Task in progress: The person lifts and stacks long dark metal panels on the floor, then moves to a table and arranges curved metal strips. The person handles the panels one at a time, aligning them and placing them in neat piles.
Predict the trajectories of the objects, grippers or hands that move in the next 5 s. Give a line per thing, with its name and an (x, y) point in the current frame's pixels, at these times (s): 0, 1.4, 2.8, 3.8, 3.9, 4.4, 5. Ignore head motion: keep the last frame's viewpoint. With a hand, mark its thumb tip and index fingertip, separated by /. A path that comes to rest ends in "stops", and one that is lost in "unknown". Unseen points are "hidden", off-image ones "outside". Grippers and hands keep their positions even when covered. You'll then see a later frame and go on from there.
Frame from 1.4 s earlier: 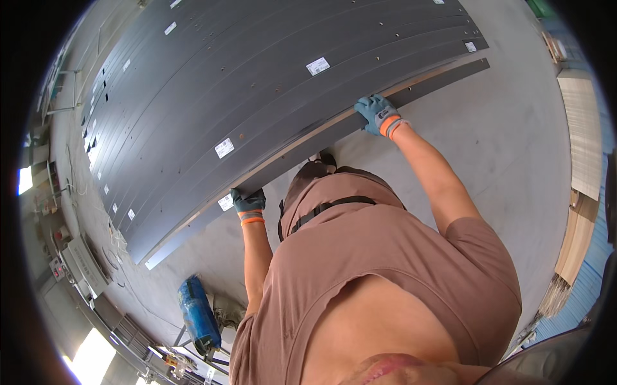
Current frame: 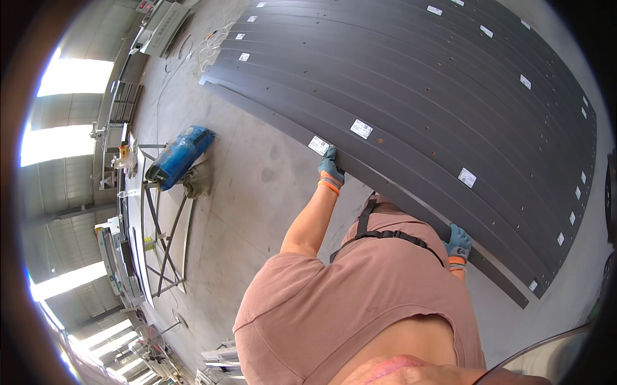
long narrow dark panel: (386, 188) (394, 192) (389, 174) (383, 167) (382, 167) (375, 175) (337, 157)
left hand: (332, 145)/(333, 145) (315, 125)/(322, 125) (313, 134)/(315, 135) (325, 129)/(329, 143) (328, 129)/(327, 145) (311, 121)/(309, 132) (307, 127)/(302, 132)
right hand: (441, 241)/(452, 223) (429, 236)/(440, 227) (437, 216)/(447, 207) (441, 218)/(451, 194) (438, 217)/(447, 192) (430, 221)/(436, 199) (416, 201)/(431, 166)

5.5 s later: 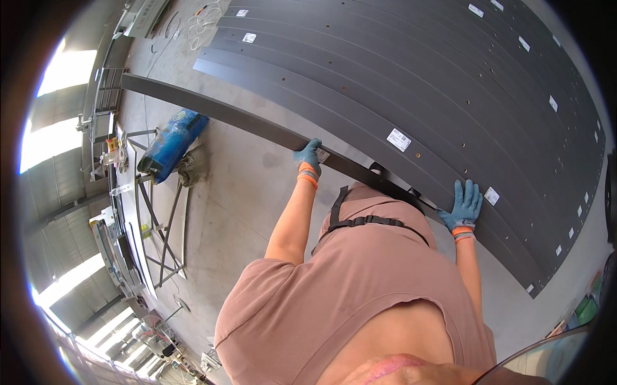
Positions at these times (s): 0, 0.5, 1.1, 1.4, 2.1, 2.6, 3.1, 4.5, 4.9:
long narrow dark panel: (352, 169) (354, 163) (346, 154) (344, 154) (337, 156) (349, 168) (349, 168) (362, 180) (370, 180)
dark panel with orange dot: (429, 163) (430, 163) (429, 163) (429, 163) (425, 151) (421, 145) (422, 138) (439, 138) (439, 138)
left hand: (318, 139)/(313, 139) (316, 131)/(310, 130) (309, 118)/(308, 116) (309, 118)/(306, 116) (304, 128)/(304, 121) (283, 116)/(288, 112) (282, 116)/(287, 115) (312, 135)/(311, 137) (319, 124)/(323, 128)
right hand: (442, 210)/(460, 180) (441, 210)/(459, 181) (442, 211)/(459, 182) (443, 212)/(461, 182) (445, 205)/(463, 180) (463, 229)/(490, 219) (470, 221)/(491, 207) (430, 237)/(442, 218) (435, 250)/(446, 228)

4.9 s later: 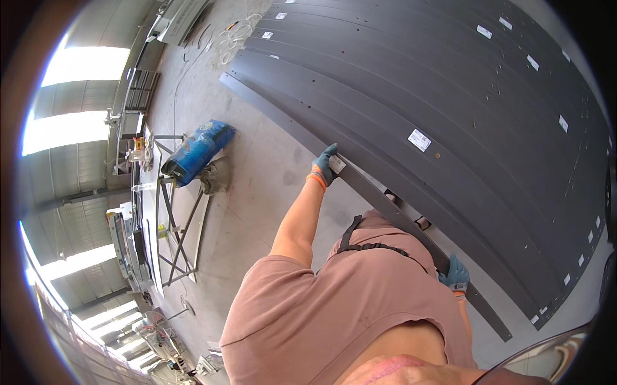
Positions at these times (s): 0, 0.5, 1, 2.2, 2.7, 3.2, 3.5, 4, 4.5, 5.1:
long narrow dark panel: (380, 200) (395, 192) (397, 182) (427, 205) (439, 212) (443, 211) (448, 217) (417, 200) (401, 182) (395, 169)
left hand: (334, 144)/(338, 148) (337, 134)/(342, 150) (334, 135)/(326, 145) (328, 120)/(332, 124) (337, 130)/(341, 133) (340, 135)/(343, 135) (345, 137)/(346, 137) (345, 140)/(349, 143) (370, 149)/(365, 156) (357, 138)/(360, 142)
right hand: (441, 274)/(453, 252) (455, 259)/(470, 238) (458, 247)/(473, 227) (493, 262)/(500, 281) (499, 256)/(494, 265) (496, 258)/(492, 265) (500, 261)/(495, 273) (506, 269)/(502, 268) (427, 210)/(436, 188) (421, 197)/(417, 177)

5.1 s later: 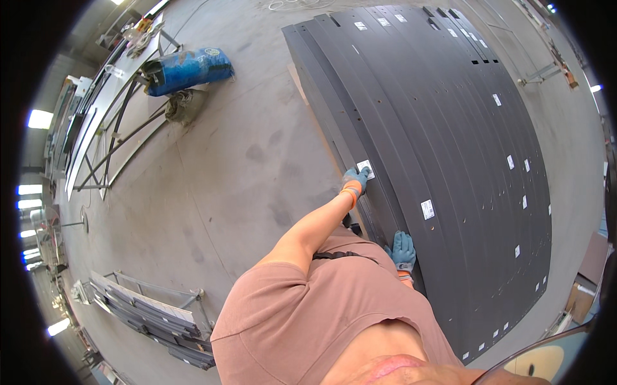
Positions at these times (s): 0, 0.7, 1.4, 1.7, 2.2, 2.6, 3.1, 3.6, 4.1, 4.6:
long narrow dark panel: (382, 214) (348, 144) (346, 135) (344, 129) (344, 127) (343, 128) (353, 147) (375, 185) (384, 216) (393, 244)
left hand: (366, 168)/(363, 172) (324, 78)/(309, 85) (302, 44)/(296, 47) (303, 45)/(297, 47) (304, 47)/(298, 47) (301, 46)/(300, 47) (298, 54)/(300, 54) (295, 58)/(292, 53) (376, 140)/(390, 127) (377, 226)/(399, 232)
right hand: (389, 247)/(398, 231) (355, 169)/(364, 147) (342, 131)/(345, 112) (343, 132)/(345, 112) (344, 134)/(345, 112) (343, 133)/(345, 114) (339, 132)/(341, 112) (329, 121)/(332, 105) (398, 213)/(413, 220) (416, 299)/(402, 309)

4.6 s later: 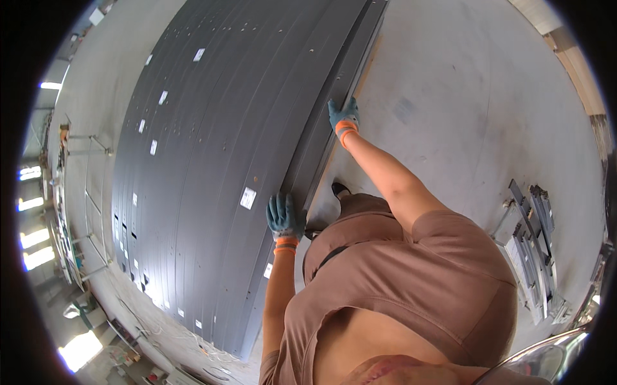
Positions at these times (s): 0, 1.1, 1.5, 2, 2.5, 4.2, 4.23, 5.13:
long narrow dark panel: (304, 183) (304, 180) (305, 195) (309, 187) (305, 192) (307, 196) (306, 195) (236, 180)
left hand: (302, 210)/(288, 194) (304, 212)/(292, 197) (299, 207)/(292, 196) (301, 202)/(292, 194) (302, 210)/(293, 196) (305, 216)/(295, 202) (302, 215)/(293, 201) (236, 190)/(228, 182)
right hand: (329, 101)/(351, 99) (335, 80)/(358, 79) (337, 77)/(341, 77) (342, 70)/(356, 70) (335, 73)/(347, 73) (341, 78)/(365, 79) (339, 76)/(363, 77) (261, 93)/(267, 74)

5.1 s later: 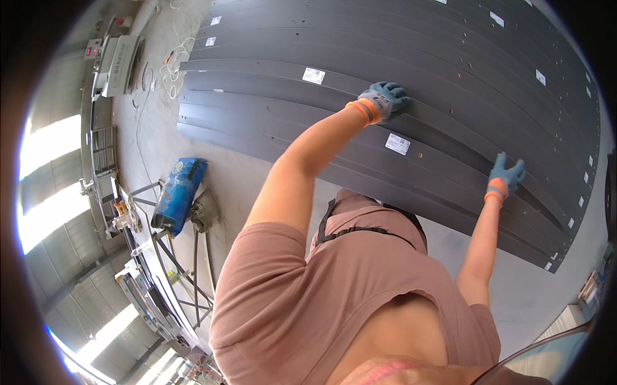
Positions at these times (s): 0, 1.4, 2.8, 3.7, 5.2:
dark panel with drilled holes: hidden (390, 168) (370, 131) (374, 166) (369, 180)
left hand: (400, 112)/(408, 101) (349, 164)/(359, 141) (327, 130)/(333, 102) (332, 166)/(333, 143) (315, 168)/(317, 146)
right hand: (500, 154)/(515, 161) (426, 198)/(436, 171) (407, 163)/(417, 133) (413, 193)/(421, 167) (413, 205)/(423, 184)

